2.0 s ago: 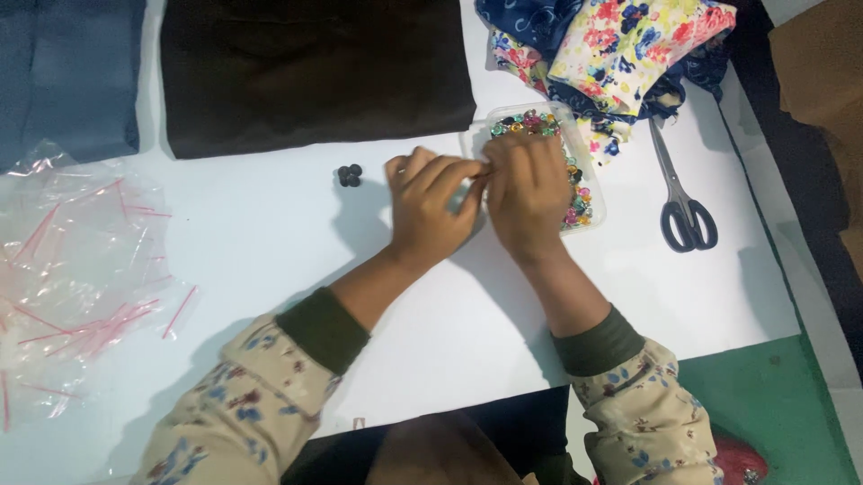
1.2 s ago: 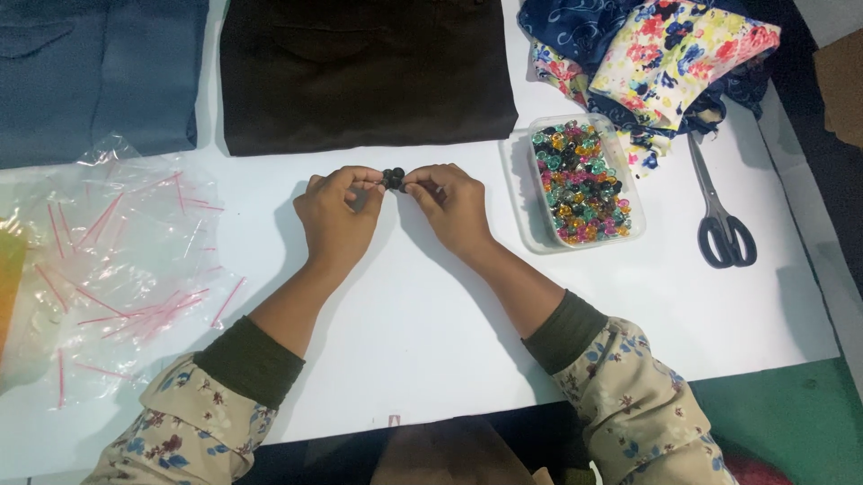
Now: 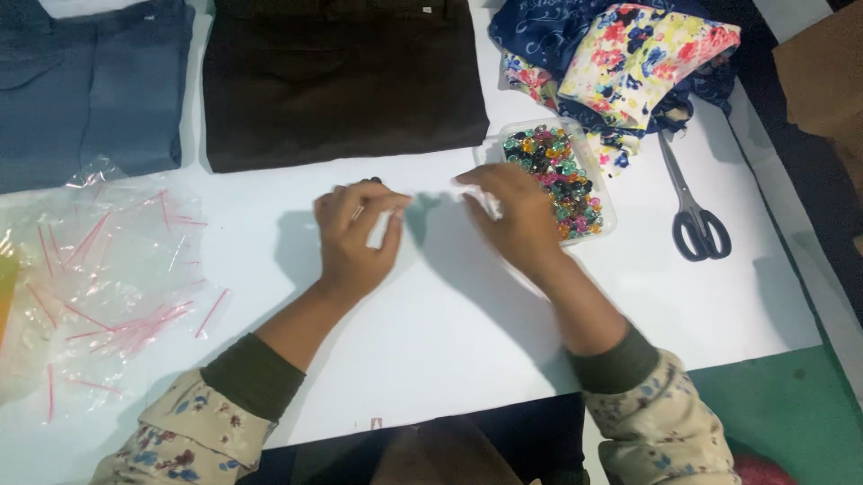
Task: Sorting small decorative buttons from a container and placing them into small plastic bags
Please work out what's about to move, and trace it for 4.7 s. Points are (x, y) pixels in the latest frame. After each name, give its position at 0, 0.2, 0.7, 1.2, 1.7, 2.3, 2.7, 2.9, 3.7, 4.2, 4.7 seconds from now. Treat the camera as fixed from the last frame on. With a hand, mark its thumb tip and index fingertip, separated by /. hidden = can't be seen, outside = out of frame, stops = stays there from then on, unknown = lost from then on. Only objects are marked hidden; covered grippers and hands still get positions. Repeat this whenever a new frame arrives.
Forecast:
round black button: hidden hidden hidden hidden hidden hidden (469, 211) (400, 222) (363, 219) (359, 213) (359, 213)
round black button: hidden hidden hidden hidden hidden hidden hidden (425, 220) (373, 221) (371, 213) (371, 213)
left hand: (397, 209)/(408, 201) (453, 212)/(464, 206) (544, 168)/(549, 162) (547, 173)/(547, 167) (551, 161)/(553, 163) (535, 163)/(542, 154) (461, 211)/(467, 206) (391, 227)/(400, 219) (348, 221)/(351, 209) (340, 217)/(345, 198) (339, 221)/(342, 200)
right hand: (470, 194)/(459, 183) (579, 165)/(570, 146) (578, 181)/(567, 163) (592, 200)/(592, 182) (585, 184)/(582, 175) (561, 167)/(564, 157) (489, 194)/(485, 198) (438, 219)/(429, 220) (382, 212)/(380, 206) (398, 206)/(384, 200) (392, 207)/(381, 200)

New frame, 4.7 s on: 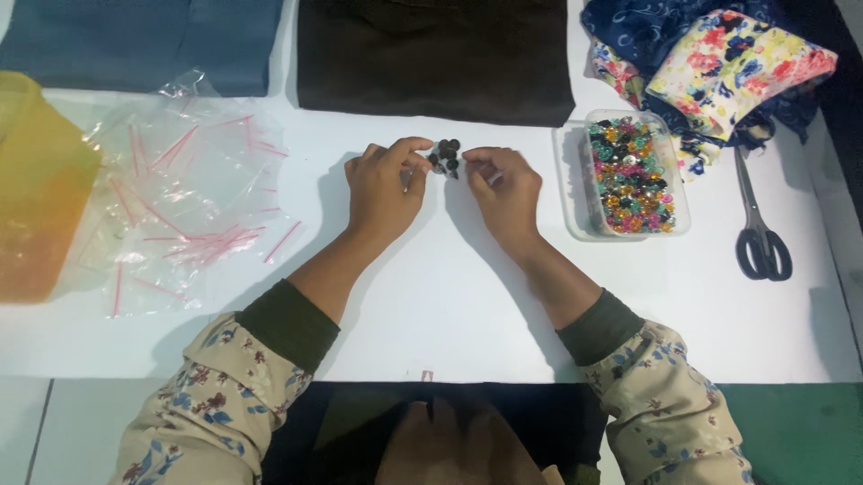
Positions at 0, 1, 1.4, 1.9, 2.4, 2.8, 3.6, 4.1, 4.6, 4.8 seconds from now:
small clear zip bag: hidden (179, 214) (170, 180) (301, 85) (185, 50) (331, 115) (383, 172) (378, 184) stops
small clear zip bag: hidden hidden (226, 208) (322, 195) (203, 220) hidden hidden hidden hidden hidden
left hand: (421, 173)/(430, 152) (190, 212)/(179, 194) (187, 178)/(170, 176) (287, 78)/(282, 74) (137, 29)/(145, 6) (328, 99)/(319, 96) (376, 167)/(366, 173) (381, 178)/(372, 177) (394, 219)/(384, 149) (394, 215)/(394, 150)
right hand: (475, 168)/(468, 158) (230, 203)/(218, 194) (229, 172)/(218, 175) (351, 161)/(335, 169) (209, 207)/(192, 186) (285, 249)/(283, 238) (395, 167)/(394, 171) (391, 188)/(379, 184) stops

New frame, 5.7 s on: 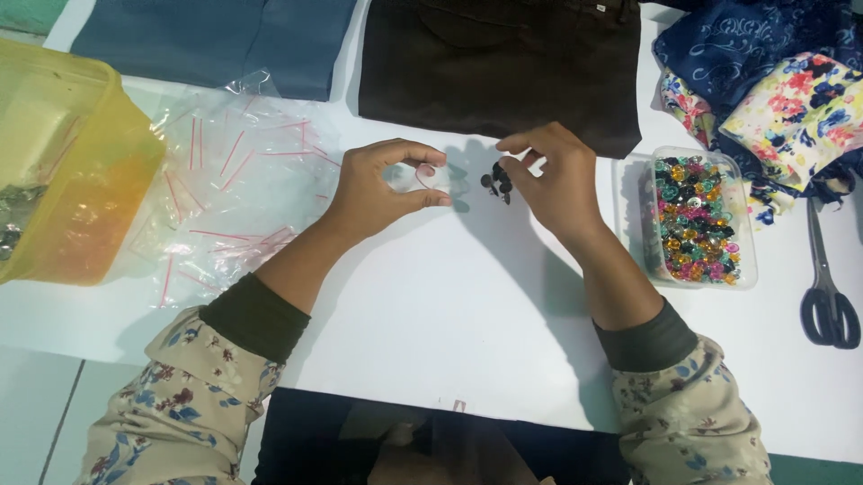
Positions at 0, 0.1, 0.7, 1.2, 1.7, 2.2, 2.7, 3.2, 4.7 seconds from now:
round black button: (485, 181) (485, 181) (485, 181) (485, 181) (485, 181) (485, 178) (463, 171) hidden hidden
round black button: (507, 198) (507, 198) (491, 185) (477, 175) hidden hidden hidden hidden hidden
left hand: (446, 200)/(440, 160) (449, 200)/(443, 159) (452, 202)/(447, 160) (462, 211)/(458, 165) (464, 215)/(460, 165) (463, 212)/(459, 164) (467, 211)/(460, 151) stops
right hand: (507, 157)/(502, 145) (511, 170)/(512, 158) (513, 196)/(508, 190) (487, 180)/(485, 168) (498, 171)/(496, 157) (502, 190)/(492, 178) (476, 172)/(479, 152) (499, 177)/(490, 159) (519, 179)/(514, 160)

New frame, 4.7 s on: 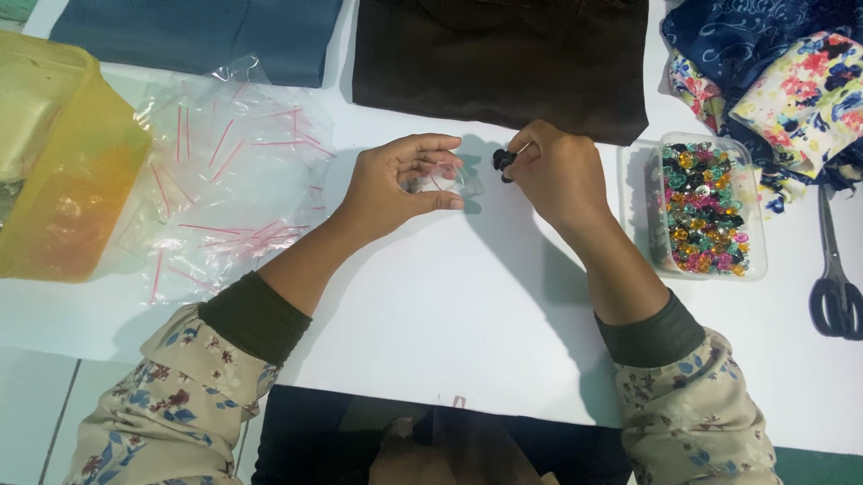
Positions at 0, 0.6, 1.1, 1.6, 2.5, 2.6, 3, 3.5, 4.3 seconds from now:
round black button: (507, 175) (488, 167) hidden hidden hidden hidden hidden hidden hidden
round black button: hidden hidden hidden (498, 162) (459, 176) hidden hidden hidden hidden
right hand: (520, 171)/(515, 150) (498, 169)/(496, 153) (477, 173)/(478, 155) (510, 170)/(502, 153) (471, 177)/(468, 159) (475, 167)/(475, 147) (506, 165)/(490, 147) (496, 166)/(485, 141) (509, 142)/(499, 116)

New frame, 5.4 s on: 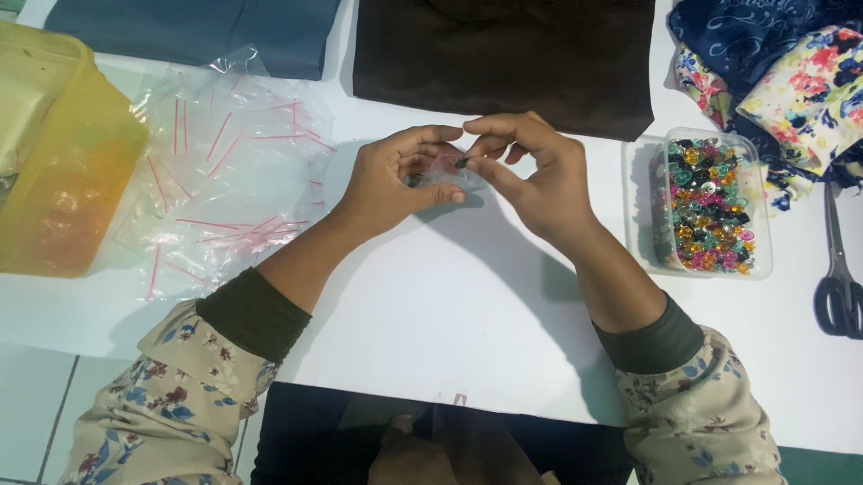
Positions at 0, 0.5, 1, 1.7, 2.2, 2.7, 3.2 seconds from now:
small clear zip bag: (445, 168) (442, 172) (441, 172) (442, 166) (445, 176) (461, 186) (458, 200)
left hand: (466, 198)/(457, 137) (464, 198)/(458, 135) (463, 199)/(458, 135) (464, 188)/(457, 130) (459, 196)/(452, 109) (457, 203)/(468, 131) (461, 209)/(467, 157)
right hand: (468, 164)/(469, 128) (526, 136)/(518, 110) (522, 153)/(509, 129) (479, 165)/(459, 142) (459, 175)/(463, 167) (475, 159)/(483, 126) (465, 169)/(469, 166)

